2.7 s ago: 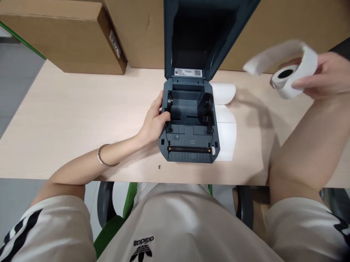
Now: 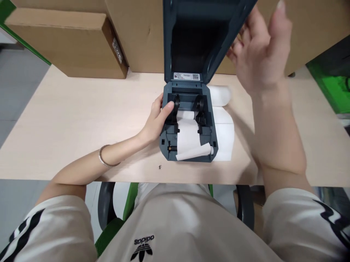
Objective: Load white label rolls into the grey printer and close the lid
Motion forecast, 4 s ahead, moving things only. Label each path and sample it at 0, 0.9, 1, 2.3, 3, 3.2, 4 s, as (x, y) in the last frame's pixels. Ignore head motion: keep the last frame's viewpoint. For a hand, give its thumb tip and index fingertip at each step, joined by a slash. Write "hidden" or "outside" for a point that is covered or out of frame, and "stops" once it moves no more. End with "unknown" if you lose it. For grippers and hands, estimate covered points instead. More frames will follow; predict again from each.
grey printer lid: (202, 36) (194, 115) (194, 115) (193, 114) (193, 114) (193, 115) (211, 43)
left hand: (175, 99)/(178, 94) (173, 93)/(186, 91) (178, 103)/(179, 87) (176, 107)/(173, 82) (175, 107)/(172, 78) unknown
right hand: (237, 20)/(201, 13) (202, 125)/(189, 83) (200, 127)/(188, 85) (185, 156)/(168, 127) (201, 152)/(174, 134) (213, 151)/(188, 125) (259, 33)/(261, 7)

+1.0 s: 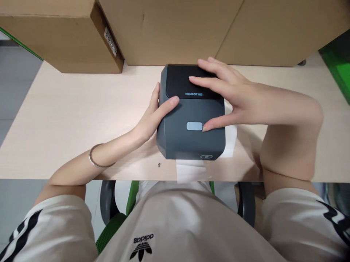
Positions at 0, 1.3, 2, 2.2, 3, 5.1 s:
grey printer lid: (193, 111) (192, 109) (192, 110) (192, 110) (210, 28) (195, 35)
left hand: (175, 98)/(177, 81) (174, 102)/(170, 75) (173, 103)/(169, 71) unknown
right hand: (200, 123)/(187, 78) (184, 153)/(165, 125) (201, 150)/(172, 132) (213, 148)/(186, 122) (268, 11)/outside unknown

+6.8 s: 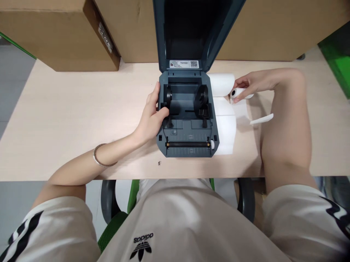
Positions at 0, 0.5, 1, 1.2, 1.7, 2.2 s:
large white label roll: (222, 84) (222, 84) (222, 84) (219, 83) (265, 62) (189, 92)
right hand: (231, 99)/(228, 97) (228, 95)/(232, 95) (239, 73)/(229, 66) (214, 97)/(205, 80) (238, 92)/(245, 59) (189, 108)/(170, 79)

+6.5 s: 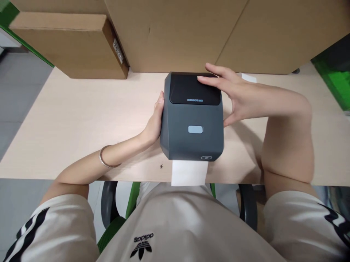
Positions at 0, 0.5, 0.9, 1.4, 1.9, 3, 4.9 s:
large white label roll: hidden (188, 107) (188, 107) (188, 106) (196, 105) (223, 102) (223, 102)
small white label roll: (248, 79) (248, 79) (248, 79) (248, 79) (243, 82) (238, 87) (187, 118)
grey printer lid: (194, 115) (197, 75) (199, 38) stops

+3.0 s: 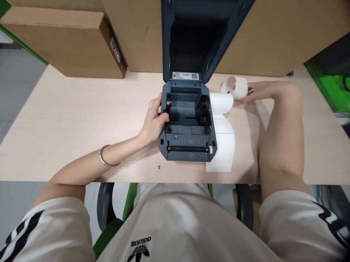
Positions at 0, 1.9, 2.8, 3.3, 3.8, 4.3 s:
small white label roll: (235, 88) (185, 118) (185, 118) hidden hidden hidden
grey printer lid: (200, 38) (200, 38) (202, 30) (205, 100) (192, 116) (192, 116)
left hand: (166, 119)/(168, 92) (172, 121)/(167, 92) (166, 91)/(178, 94) unknown
right hand: (231, 103)/(239, 94) (200, 151)/(195, 162) (255, 27)/(219, 12) (229, 108)/(199, 66) (209, 154)/(186, 105) (207, 154)/(185, 108)

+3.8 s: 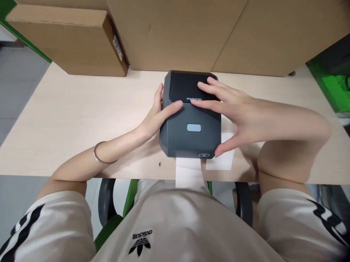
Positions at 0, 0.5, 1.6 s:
right hand: (209, 152)/(187, 102) (207, 151)/(186, 105) (181, 153)/(166, 123)

